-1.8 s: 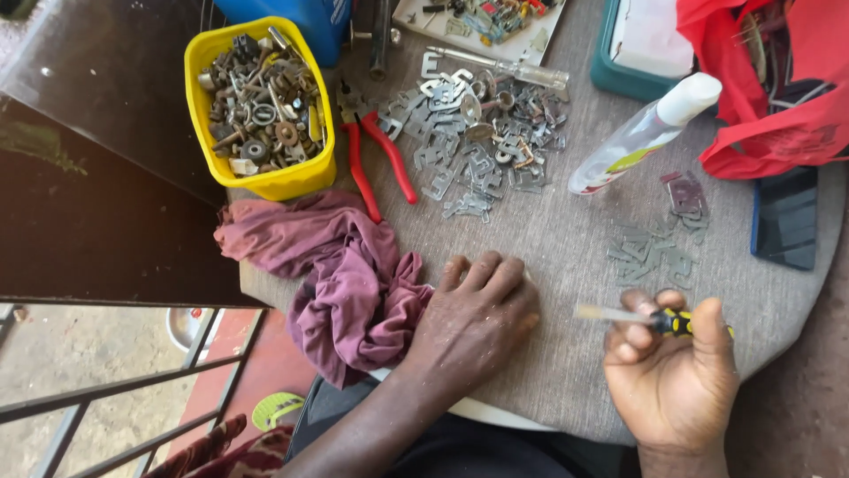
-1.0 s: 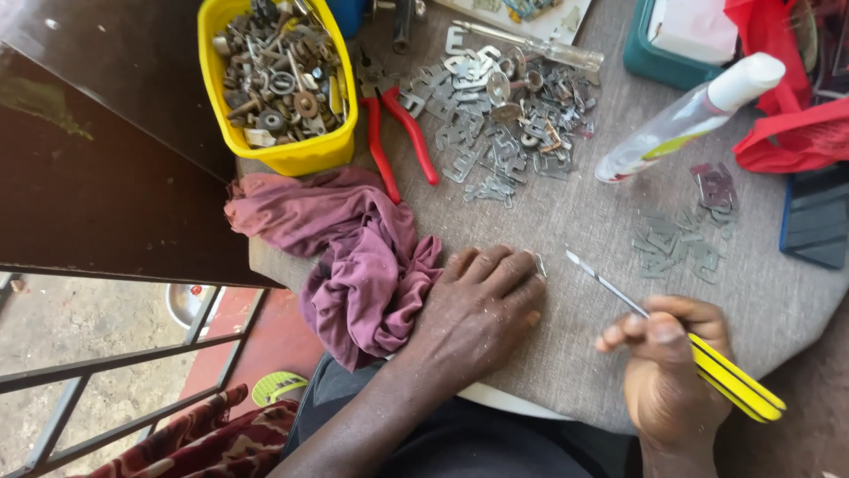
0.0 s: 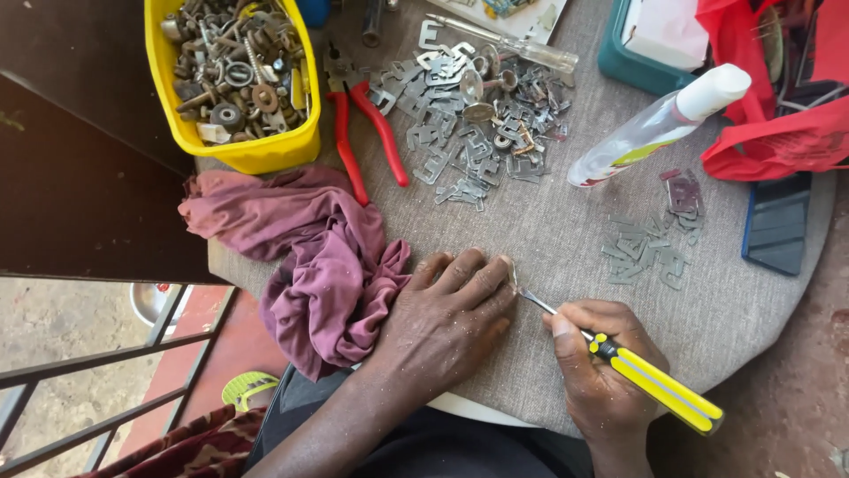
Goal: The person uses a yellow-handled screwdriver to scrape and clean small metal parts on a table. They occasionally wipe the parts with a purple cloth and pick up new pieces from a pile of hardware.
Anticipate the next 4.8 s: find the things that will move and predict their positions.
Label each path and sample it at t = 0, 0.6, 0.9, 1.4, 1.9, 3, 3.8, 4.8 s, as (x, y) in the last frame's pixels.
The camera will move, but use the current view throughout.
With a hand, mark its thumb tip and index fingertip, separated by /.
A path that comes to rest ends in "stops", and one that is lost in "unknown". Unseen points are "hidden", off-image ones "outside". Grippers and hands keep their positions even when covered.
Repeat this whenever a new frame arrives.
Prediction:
yellow-handled screwdriver: (613, 353) (611, 360) (590, 365) (596, 365) (593, 361) (679, 299) (599, 366) (587, 360)
right hand: (560, 317)/(566, 314) (553, 318)/(567, 324) (542, 314)/(556, 325) (546, 313)/(556, 328) (545, 312)/(558, 324) (569, 243)/(583, 225) (548, 310)/(555, 312) (540, 307)/(545, 306)

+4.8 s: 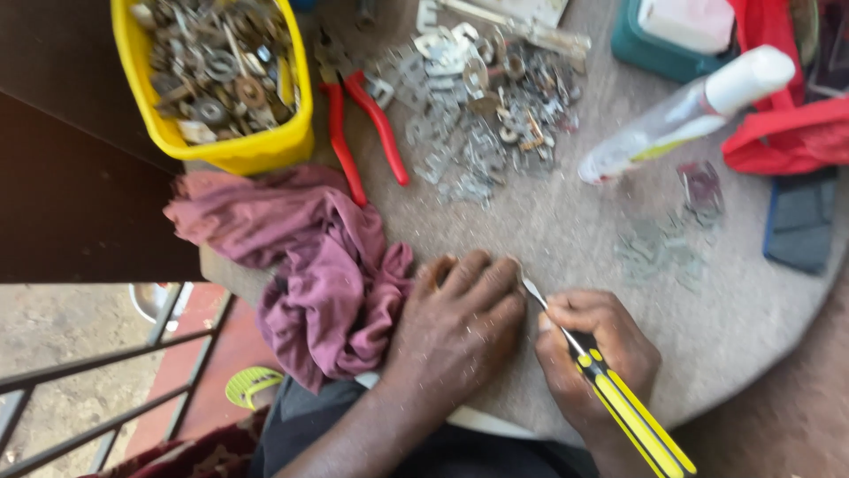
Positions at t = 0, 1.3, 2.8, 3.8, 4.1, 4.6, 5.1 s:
yellow-handled screwdriver: (594, 368) (600, 362) (621, 381) (663, 355) (675, 358) (648, 346) (595, 369)
left hand: (512, 305)/(508, 299) (516, 300)/(516, 295) (521, 300)/(520, 299) (514, 292)/(509, 292) (522, 282)/(513, 278) (503, 279)/(495, 285) (511, 319)/(518, 290)
right hand: (544, 310)/(549, 310) (546, 315)/(553, 316) (557, 320)/(564, 323) (595, 296)/(605, 296) (610, 299)/(622, 300) (580, 297)/(589, 297) (541, 315)/(549, 314)

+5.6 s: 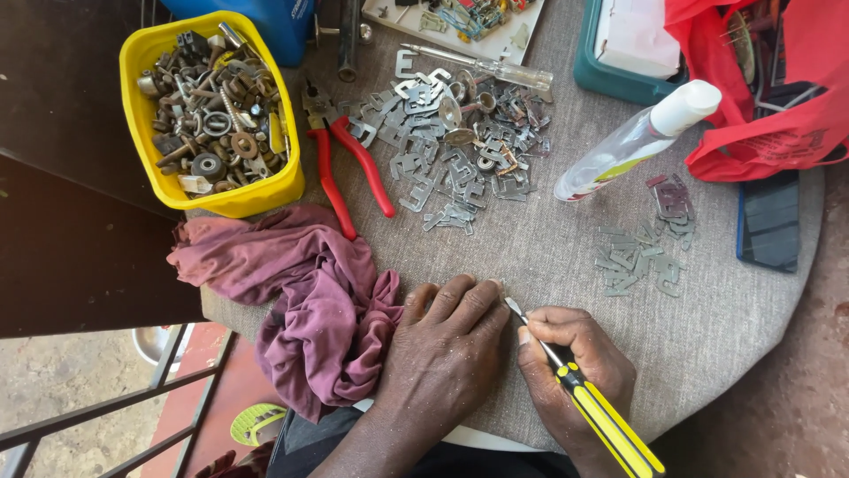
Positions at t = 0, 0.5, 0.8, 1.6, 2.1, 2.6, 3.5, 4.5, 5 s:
yellow-handled screwdriver: (576, 382) (568, 359) (576, 368) (607, 373) (605, 372) (597, 379) (621, 391) (598, 375) (606, 407)
small flat metal plate: (504, 296) (501, 289) (505, 292) (503, 304) (511, 302) (512, 305) (500, 308) (519, 318) (515, 317)
left hand: (494, 327)/(501, 316) (496, 330)/(502, 320) (498, 328)/(504, 312) (508, 307)/(490, 312) (508, 306)/(499, 310) (507, 306)/(493, 314) (483, 310)/(483, 306) (506, 348)/(509, 336) (508, 354)/(510, 333)
right hand: (523, 332)/(530, 332) (523, 318)/(526, 317) (525, 317)/(531, 316) (542, 331)/(550, 329) (541, 331)/(550, 329) (537, 331)/(547, 332) (559, 331)/(564, 331) (538, 333)/(545, 330) (541, 349)/(548, 350)

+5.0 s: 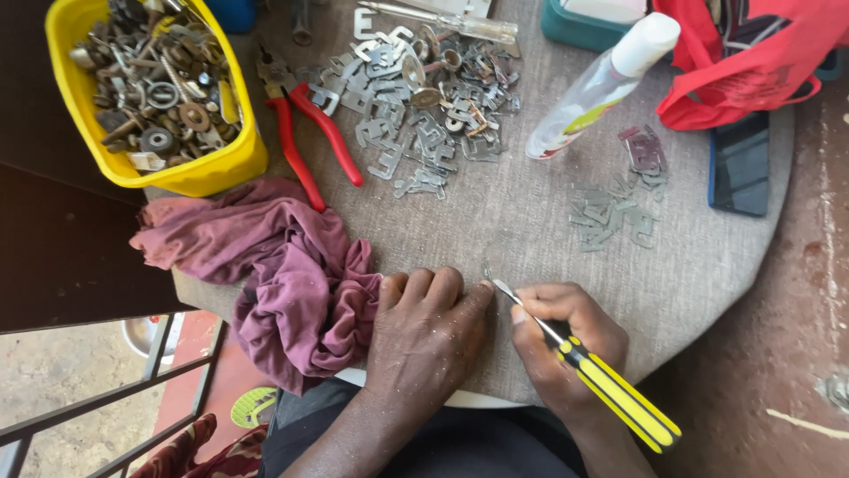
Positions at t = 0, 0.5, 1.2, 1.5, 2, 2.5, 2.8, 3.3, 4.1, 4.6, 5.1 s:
yellow-handled screwdriver: (578, 357) (560, 347) (568, 354) (563, 343) (572, 337) (630, 346) (629, 344) (560, 346) (548, 341) (548, 335) (556, 334)
small flat metal plate: (488, 278) (490, 276) (490, 283) (489, 278) (489, 276) (486, 273) (483, 271) (479, 267) (482, 272) (475, 265) (485, 274)
left hand: (483, 314)/(484, 294) (482, 312)/(481, 300) (480, 304)/(484, 295) (482, 305)/(483, 294) (483, 298)/(482, 297) (486, 278)/(482, 273) (479, 280)/(479, 275) (469, 303)/(471, 292) (471, 303)/(470, 291) (472, 304)/(472, 286) (472, 301)/(472, 293)
right hand: (515, 307)/(521, 307) (511, 304)/(516, 304) (511, 306)/(518, 305) (510, 302)/(517, 301) (518, 290)/(524, 288) (564, 290)/(579, 292) (562, 292)/(577, 293) (504, 299)/(515, 299) (499, 295)/(507, 296) stops

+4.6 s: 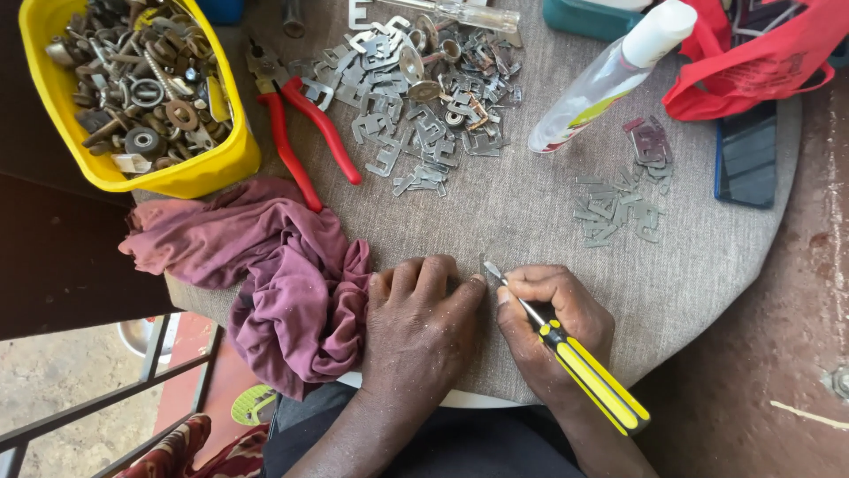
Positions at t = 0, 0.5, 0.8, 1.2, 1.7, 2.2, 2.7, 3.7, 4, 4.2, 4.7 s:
yellow-handled screwdriver: (558, 340) (566, 339) (560, 348) (560, 345) (560, 340) (572, 332) (568, 340) (643, 354) (653, 351) stops
left hand: (479, 308)/(479, 290) (479, 306)/(479, 297) (476, 308)/(473, 298) (475, 310)/(472, 297) (470, 303)/(464, 296) (474, 310)/(471, 301) (474, 309)/(470, 303) (485, 273)/(489, 259) (485, 262)/(477, 262) (498, 290)/(483, 282) (526, 333)/(496, 272)
right hand: (508, 291)/(516, 292) (511, 296)/(519, 296) (510, 303)/(515, 302) (507, 301)/(514, 300) (502, 289)/(511, 287) (512, 288)/(518, 287) (507, 293)/(514, 294) (580, 288)/(594, 289) (592, 288)/(604, 287) stops

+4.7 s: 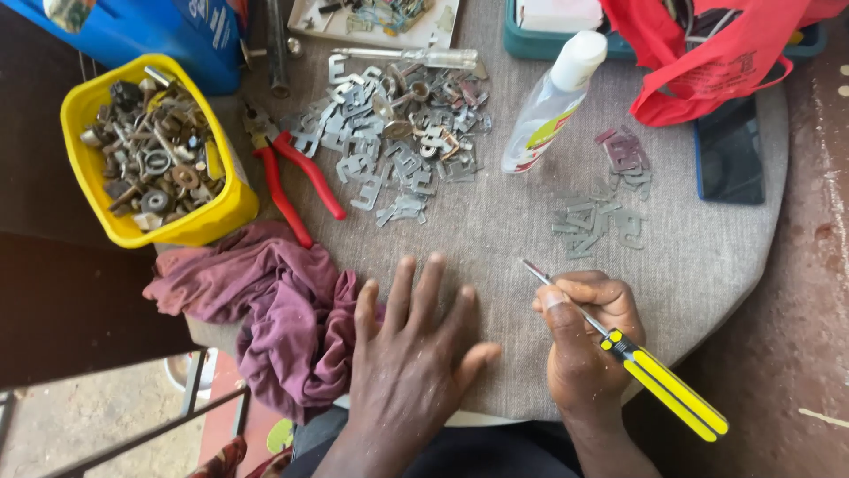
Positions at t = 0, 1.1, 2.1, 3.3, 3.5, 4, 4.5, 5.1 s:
yellow-handled screwdriver: (622, 349) (625, 347) (662, 358) (694, 342) (692, 342) (691, 342) (691, 345) (677, 345)
small notched metal plate: hidden hidden hidden hidden hidden (379, 160) (368, 178) (423, 261)
left hand: (500, 343)/(468, 286) (429, 278)/(446, 249) (456, 298)/(453, 295) (409, 174)/(411, 191) (381, 160)/(386, 171) (374, 173)/(387, 157) (360, 189)/(369, 151) (405, 255)/(424, 236)
right hand: (555, 295)/(566, 292) (556, 294)/(565, 292) (599, 293)/(607, 290) (628, 278)/(643, 280) (626, 275)/(642, 279) (627, 277)/(642, 277) (626, 278)/(640, 279) (609, 283)/(623, 282)

